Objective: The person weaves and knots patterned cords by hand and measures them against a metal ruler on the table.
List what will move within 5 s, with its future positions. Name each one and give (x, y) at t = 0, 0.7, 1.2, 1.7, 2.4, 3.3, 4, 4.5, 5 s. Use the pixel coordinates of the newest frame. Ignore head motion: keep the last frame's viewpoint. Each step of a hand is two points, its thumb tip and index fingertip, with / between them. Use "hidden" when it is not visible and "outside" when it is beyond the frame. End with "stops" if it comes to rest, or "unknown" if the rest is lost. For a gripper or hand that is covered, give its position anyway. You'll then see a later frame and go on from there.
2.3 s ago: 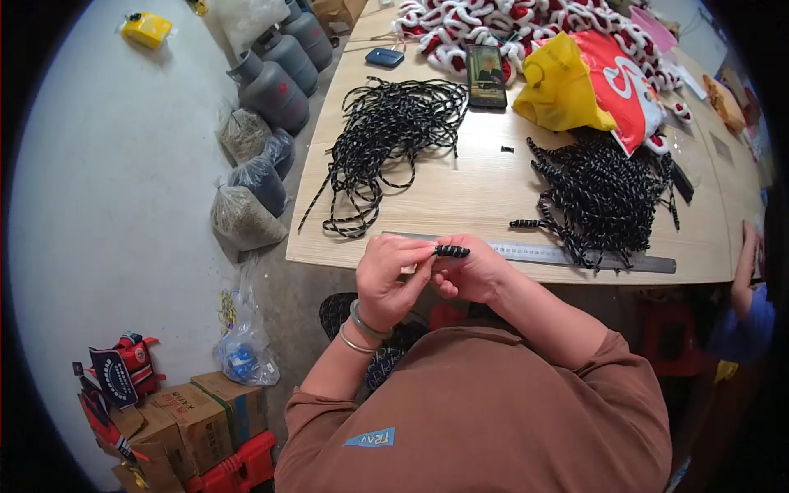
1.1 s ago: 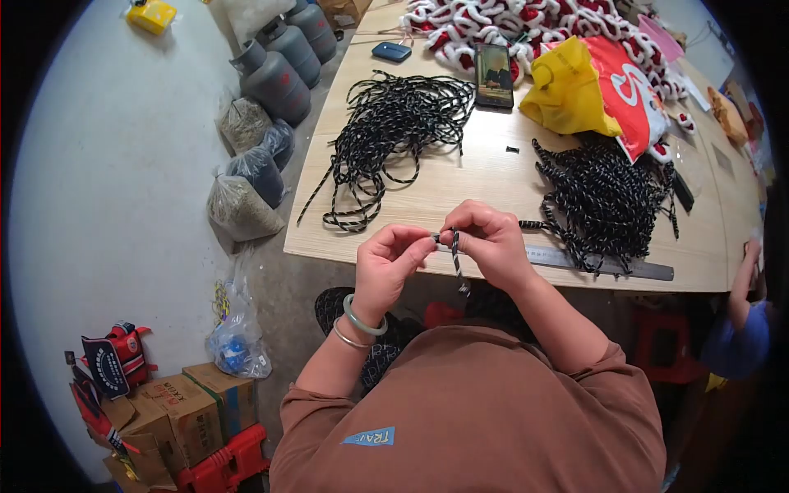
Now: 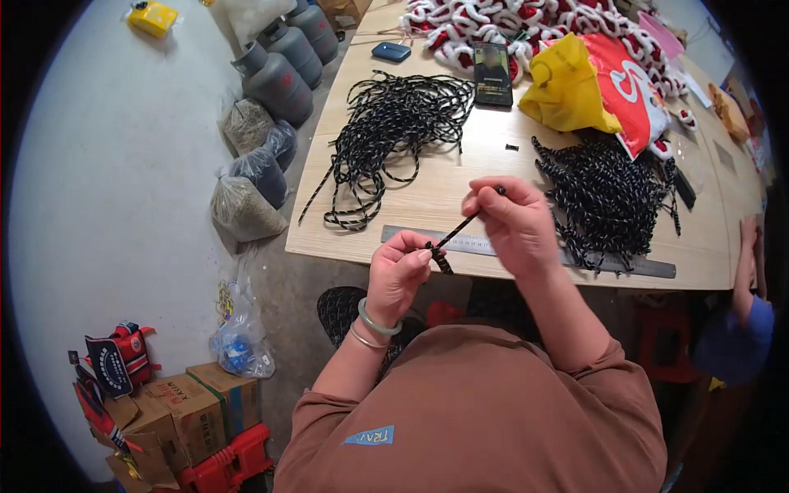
black cord with white flecks: (440, 254) (438, 264) (446, 276) (444, 281) (439, 267) (422, 258) (434, 250) (431, 232) (403, 220)
left hand: (426, 252)/(429, 243) (425, 258)/(430, 249) (435, 266)/(439, 259) (439, 274)/(441, 268) (431, 257)/(433, 253) (406, 249)/(411, 242) (423, 261)/(432, 255) (426, 247)/(438, 246) (399, 220)/(409, 213)
right hand: (488, 194)/(475, 184) (450, 250)/(443, 238) (458, 271)/(455, 264) (456, 276)/(468, 273) (449, 254)/(452, 252) (453, 234)/(450, 213) (448, 251)/(440, 243) (453, 231)/(443, 219) (441, 259)/(428, 265)

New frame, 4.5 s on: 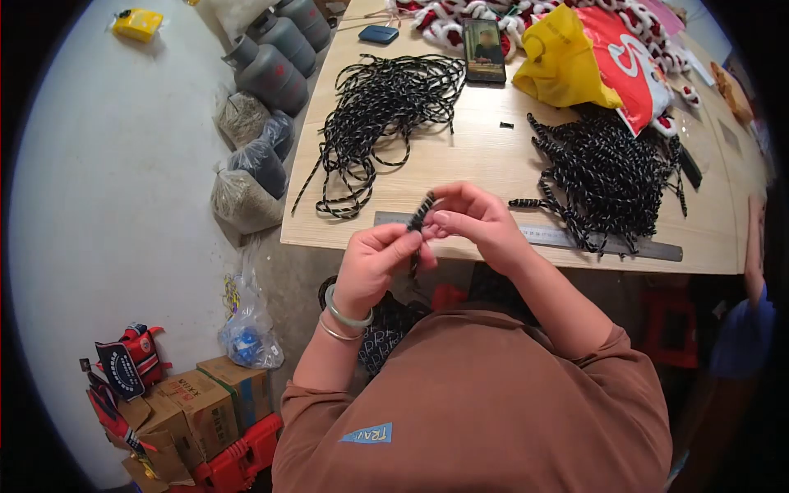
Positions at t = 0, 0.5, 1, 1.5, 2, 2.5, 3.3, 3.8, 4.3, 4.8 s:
black cord with white flecks: (419, 218) (390, 207) (419, 232) (427, 265) (420, 262) (421, 255) (421, 252) (420, 251) (384, 237) (352, 224)
left hand: (413, 234)/(428, 232) (386, 207)/(396, 199) (418, 254)/(427, 249) (421, 287)/(420, 283) (412, 285)/(414, 285) (416, 279)/(417, 277) (410, 277)/(411, 279) (408, 258)/(429, 260) (367, 229)/(394, 230) (326, 214)/(352, 203)
right hand: (441, 216)/(431, 204) (431, 246)/(418, 252) (436, 211)/(420, 203) (449, 250)/(444, 246) (439, 249)/(429, 246) (443, 241)/(438, 234) (443, 237)/(438, 230) (438, 232)/(436, 233) (656, 347)/(629, 359) unknown

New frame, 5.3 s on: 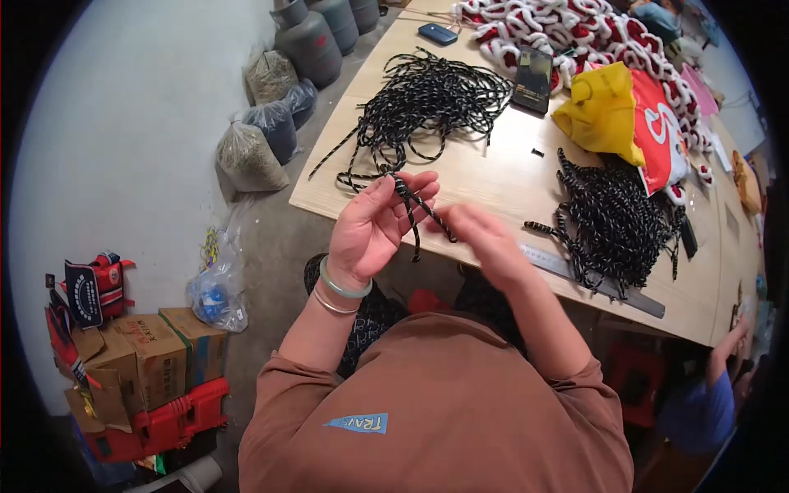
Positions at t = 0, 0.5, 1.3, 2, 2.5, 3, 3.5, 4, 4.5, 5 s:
black cord with white flecks: (404, 194) (405, 197) (418, 213) (431, 231) (433, 237) (427, 233) (432, 232) (433, 233) stops
left hand: (380, 177)/(411, 173) (379, 175)/(405, 173) (416, 222)/(417, 203) (434, 240)/(438, 222) (436, 242)/(434, 227) (430, 248)/(430, 229) (430, 243)/(429, 228) (431, 244)/(430, 227) (432, 245)/(429, 229) (440, 250)/(437, 234)
right hand: (452, 214)/(434, 220) (433, 246)/(421, 267) (436, 229)/(437, 216) (449, 232)/(441, 240) (455, 234)/(449, 250) (452, 241)/(453, 236) (450, 246)/(450, 232) (451, 245)/(447, 230) (449, 246)/(449, 233) (451, 248)/(445, 243)

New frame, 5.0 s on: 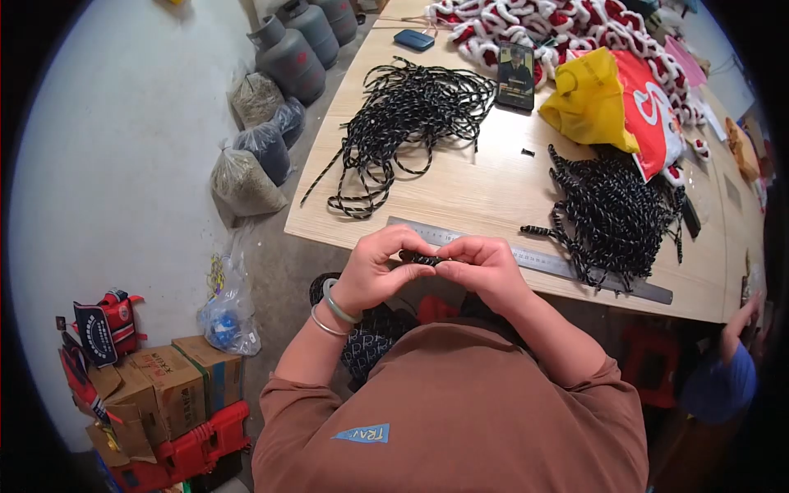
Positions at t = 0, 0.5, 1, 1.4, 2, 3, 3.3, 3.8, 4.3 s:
black cord with white flecks: (425, 260) (426, 261) (437, 263) (567, 208) hidden hidden hidden hidden hidden
black cord with white flecks: hidden hidden hidden hidden (422, 133) (391, 216) (398, 230) (411, 268) (442, 272)
left hand: (434, 271)/(429, 256) (433, 273)/(430, 257) (441, 274)/(442, 267) (412, 232)/(409, 223) (360, 247)/(324, 217) (278, 216)/(289, 221) (378, 244)/(381, 248) (400, 261)/(401, 226) (431, 277)/(437, 265)
right hand: (444, 267)/(438, 262) (446, 268)/(438, 267) (461, 287)/(459, 271) (573, 217)/(577, 200) (437, 146)/(434, 142) (498, 236)/(495, 249) (434, 253)/(429, 232) (437, 285)/(442, 293) (454, 270)/(454, 282)

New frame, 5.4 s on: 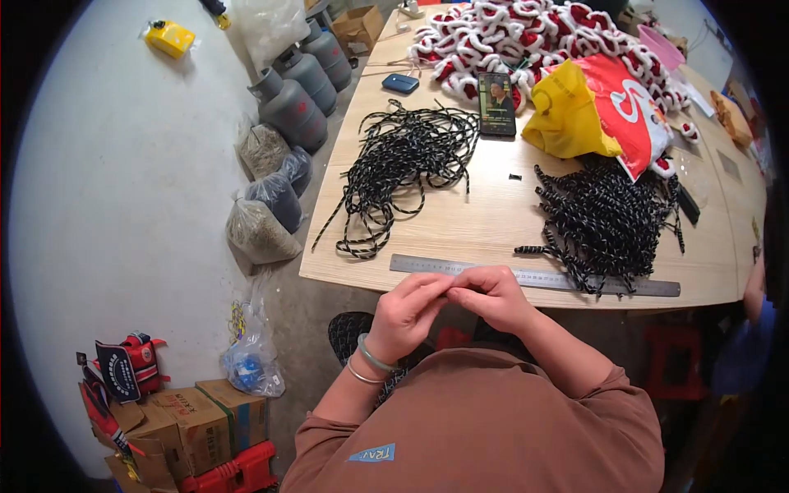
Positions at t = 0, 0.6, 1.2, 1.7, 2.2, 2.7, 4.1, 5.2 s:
black cord with white flecks: (445, 293) (439, 300) (444, 297) (448, 296) (441, 294) (443, 294) (449, 293) (445, 315)
left hand: (445, 296)/(448, 284) (442, 301)/(440, 291) (439, 300)/(439, 290) (442, 303)/(443, 292) (437, 296)/(433, 290) (438, 296)/(436, 290) (446, 291)/(448, 295) (440, 305)/(420, 329)
right hand: (453, 294)/(449, 294) (450, 295)/(450, 301) (453, 286)/(453, 293) (451, 302)/(453, 297) (450, 293)/(444, 292) (451, 296)/(447, 293) (454, 299)/(452, 291) (452, 323)/(461, 314)

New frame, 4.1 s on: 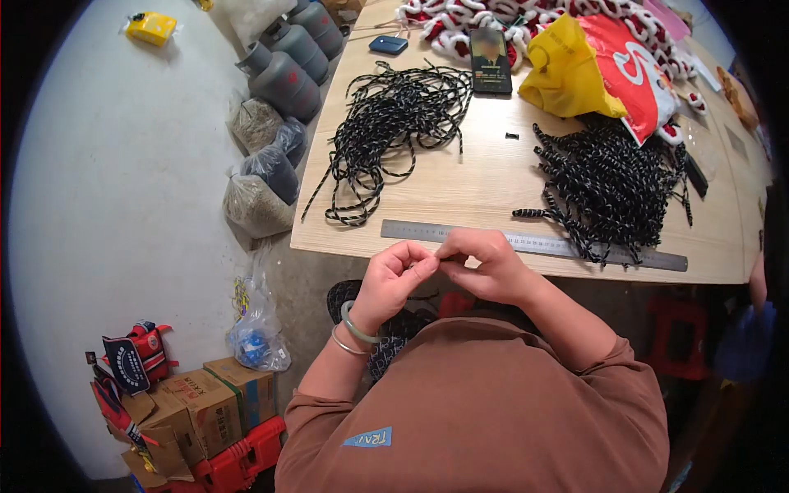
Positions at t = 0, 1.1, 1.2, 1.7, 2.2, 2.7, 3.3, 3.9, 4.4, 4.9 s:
black cord with white flecks: (440, 261) (436, 285) (437, 296) (433, 275) (434, 270) (439, 279) (431, 308) (397, 308) (426, 291) (420, 272)
left hand: (436, 258)/(438, 263) (429, 274)/(409, 300) (432, 280)/(411, 304) (422, 268)/(423, 291) (421, 268)/(426, 279) (425, 284)/(424, 286) (421, 291)/(417, 307) (357, 293)/(334, 251) (417, 291)/(418, 281) (415, 283)/(415, 277)
right hand: (445, 267)/(443, 258) (443, 294)/(453, 283) (445, 303)/(457, 291) (442, 282)/(451, 262) (437, 284)/(441, 260) (434, 293)/(442, 276) (443, 307)/(444, 292) (418, 308)/(437, 317) (437, 289)/(438, 297) (429, 280)/(427, 278)

